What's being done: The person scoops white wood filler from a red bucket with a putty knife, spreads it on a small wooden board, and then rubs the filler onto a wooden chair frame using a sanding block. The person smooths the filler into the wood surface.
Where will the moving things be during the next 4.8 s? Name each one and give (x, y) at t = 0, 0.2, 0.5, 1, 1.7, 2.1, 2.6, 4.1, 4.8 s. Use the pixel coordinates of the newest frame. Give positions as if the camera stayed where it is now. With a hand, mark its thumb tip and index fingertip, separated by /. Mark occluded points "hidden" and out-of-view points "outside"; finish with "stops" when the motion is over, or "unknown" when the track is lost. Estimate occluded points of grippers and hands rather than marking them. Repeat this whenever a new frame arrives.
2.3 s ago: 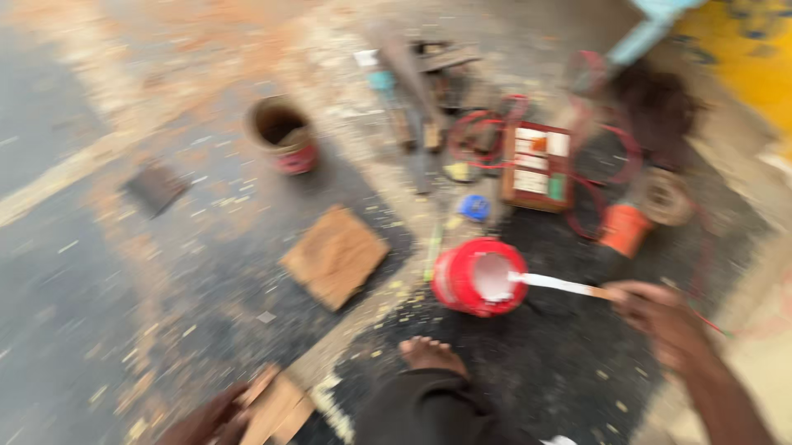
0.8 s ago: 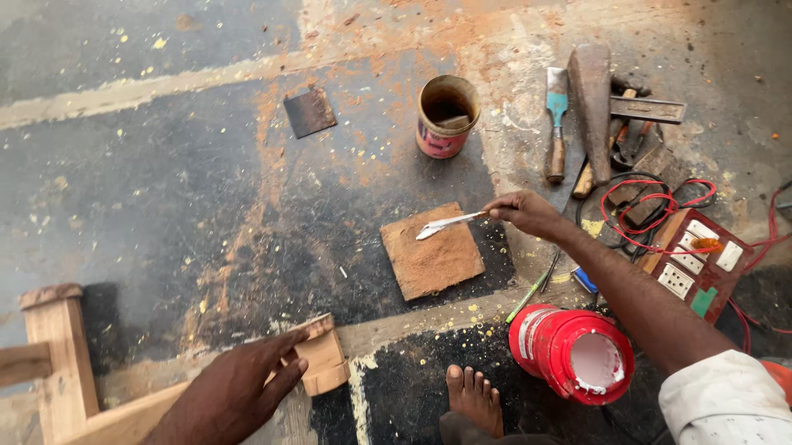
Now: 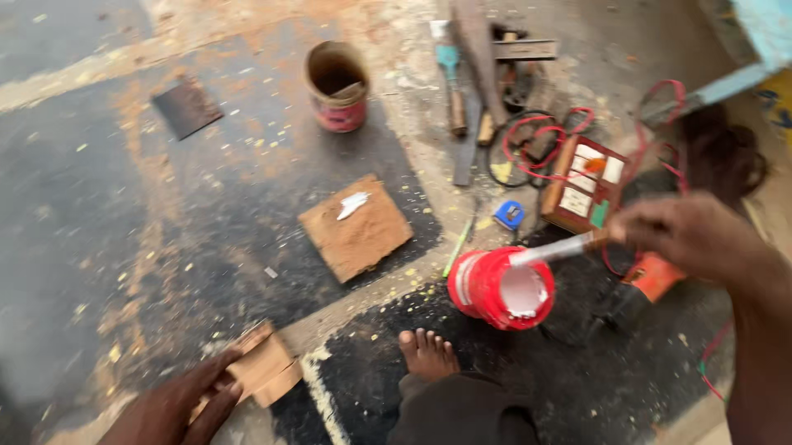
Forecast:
narrow putty knife: (567, 247) (541, 276) (544, 289) (557, 267) (380, 193) (398, 183) (394, 185) (555, 281) (600, 292)
left hand: (237, 385)/(236, 352) (239, 377)/(237, 345) (224, 383)/(221, 357) (237, 383)/(237, 349) (247, 396)/(239, 366) (257, 386)/(248, 356) (251, 391)/(241, 358) (237, 370)/(236, 341) (238, 371)/(236, 339)
right hand: (618, 238)/(616, 227) (573, 293)/(556, 276) (584, 298)/(581, 294) (615, 269)/(604, 276) (406, 184)/(397, 180) (427, 176)/(421, 176) (425, 166)/(426, 170) (603, 285)/(589, 271) (651, 285)/(644, 298)

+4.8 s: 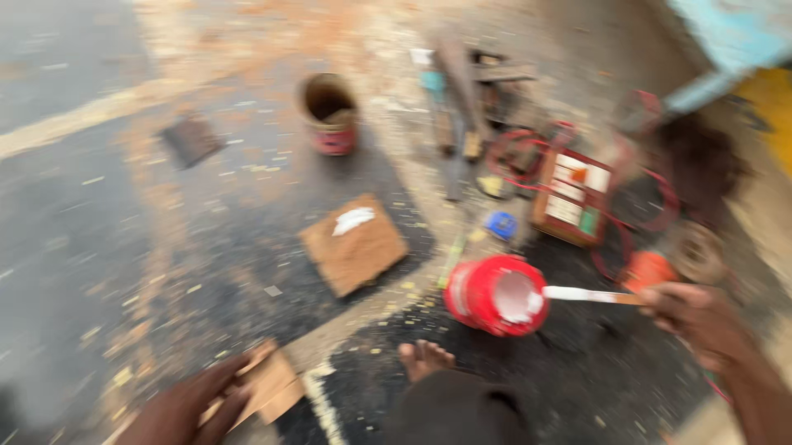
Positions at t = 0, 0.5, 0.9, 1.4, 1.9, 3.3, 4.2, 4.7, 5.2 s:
narrow putty knife: (594, 295) (377, 203) (371, 206) (377, 203) (368, 204) (379, 199) (388, 199) (512, 203) (521, 296)
left hand: (242, 388)/(241, 358) (251, 405)/(239, 374) (254, 404)/(244, 375) (254, 405)/(244, 373) (256, 404)/(247, 370) (260, 408)/(245, 378) (263, 404)/(251, 373) (247, 405)/(247, 367) (225, 397)/(219, 372)
right hand: (642, 285)/(637, 299) (404, 190)/(403, 195) (391, 193)/(386, 190) (400, 190)/(393, 185) (380, 197)/(375, 195) (405, 194)/(397, 186) (413, 193)/(407, 191) (557, 196)/(551, 190) (556, 301)/(548, 295)

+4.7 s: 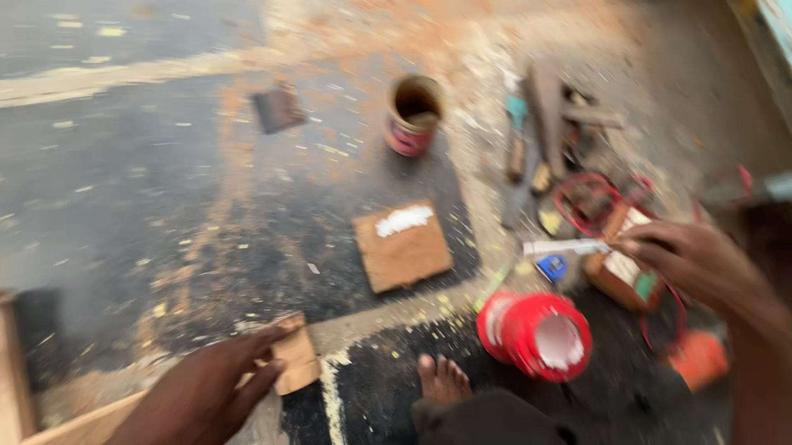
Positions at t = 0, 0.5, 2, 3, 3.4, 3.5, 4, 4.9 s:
narrow putty knife: (572, 246) (606, 341) (422, 214) (436, 196) (439, 205) (442, 203) (601, 271) (582, 352)
left hand: (269, 371)/(275, 335) (243, 357)/(241, 332) (278, 373)/(274, 338) (280, 374)/(273, 338) (277, 377)/(272, 340) (274, 377)/(270, 340) (266, 361)/(269, 326) (256, 338)/(257, 316)
right hand: (624, 251)/(618, 243) (597, 359)/(589, 350) (435, 209)/(429, 204) (461, 194)/(456, 190) (461, 198)/(459, 200) (466, 199)/(464, 199) (645, 276)/(636, 269) (580, 387)/(567, 381)

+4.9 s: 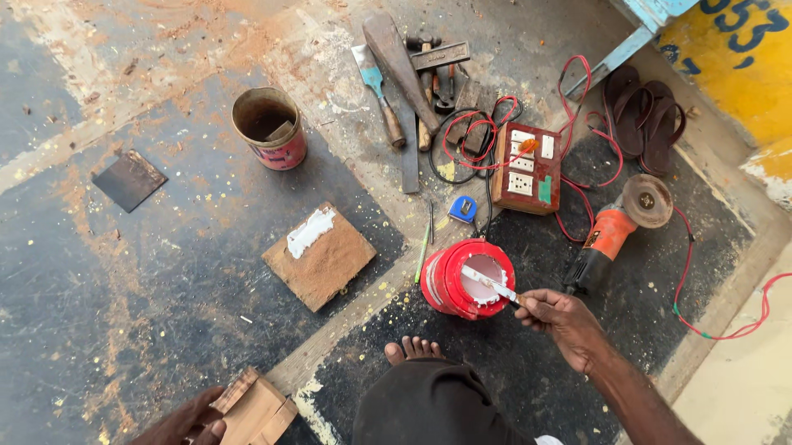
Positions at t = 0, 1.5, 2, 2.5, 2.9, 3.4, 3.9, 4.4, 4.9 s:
narrow putty knife: (494, 286) (670, 315) (670, 315) (670, 315) hidden hidden hidden hidden hidden
red filler bucket: (468, 278) (476, 273) (567, 314) (635, 298) (569, 284) hidden hidden hidden hidden
dark flat metal scraper: (129, 180) (129, 180) (129, 180) (129, 180) (129, 180) (135, 181) (320, 203) (318, 224) (317, 243)
left hand: (226, 409)/(221, 386) (219, 424)/(216, 382) unknown
right hand: (530, 301)/(520, 301) (422, 308)/(411, 278) (490, 342)/(488, 318) (574, 322)/(567, 299) (321, 239)/(318, 218) (149, 205)/(170, 157) (339, 209)/(350, 205) (352, 237)/(352, 229) (345, 237)/(320, 240)

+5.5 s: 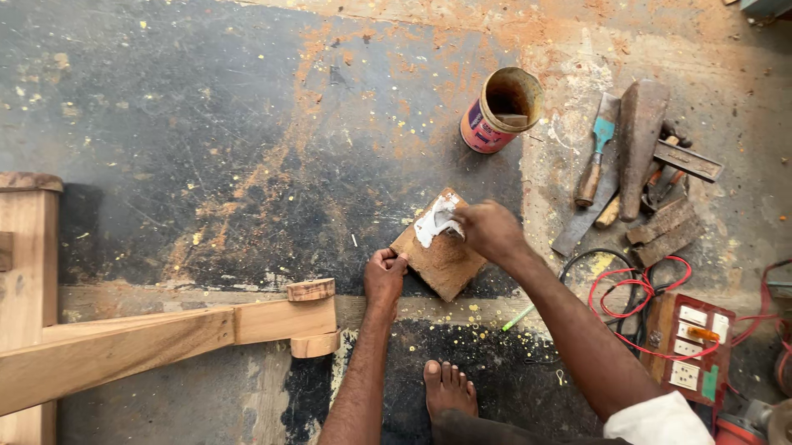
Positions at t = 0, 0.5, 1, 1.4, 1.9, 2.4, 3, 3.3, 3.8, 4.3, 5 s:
dark flat metal scraper: (450, 224) (449, 239) (454, 231) (449, 227) (450, 244) (449, 233) (446, 225) (451, 233) (452, 243) (448, 240) (462, 237)
right hand: (467, 227)/(452, 219) (467, 237)/(448, 234) (473, 242)/(460, 236) (465, 226)/(451, 225) (467, 255)/(452, 240) (463, 242)/(449, 232) (460, 226)/(450, 220) (467, 244)/(452, 232) (470, 248)/(456, 237) (469, 239)/(444, 230) (472, 236)/(459, 236)

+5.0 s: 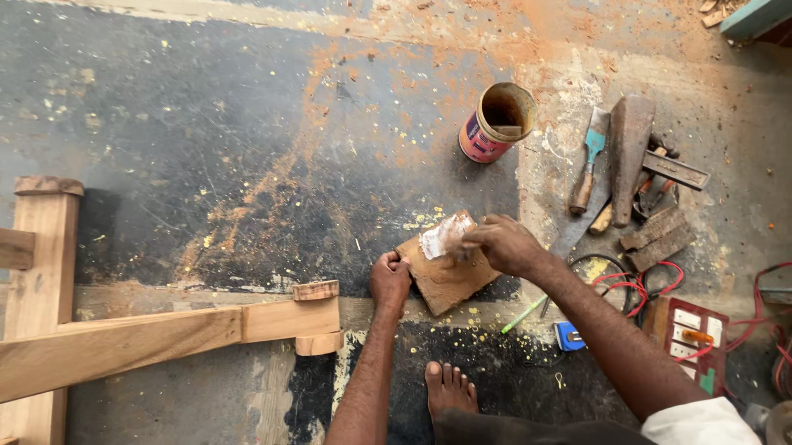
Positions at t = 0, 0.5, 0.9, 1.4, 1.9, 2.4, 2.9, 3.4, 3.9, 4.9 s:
dark flat metal scraper: (462, 242) (455, 240) (455, 241) (460, 237) (479, 234) (453, 242) (469, 251) (462, 234) (440, 241) (466, 265)
right hand: (471, 242)/(459, 242) (465, 234)/(449, 227) (459, 246)/(445, 240) (462, 246)/(446, 233) (488, 240)/(473, 232) (454, 253)/(450, 242) (485, 262)/(454, 237) (470, 228)/(462, 225) (448, 249)/(432, 239) (477, 261)/(453, 251)

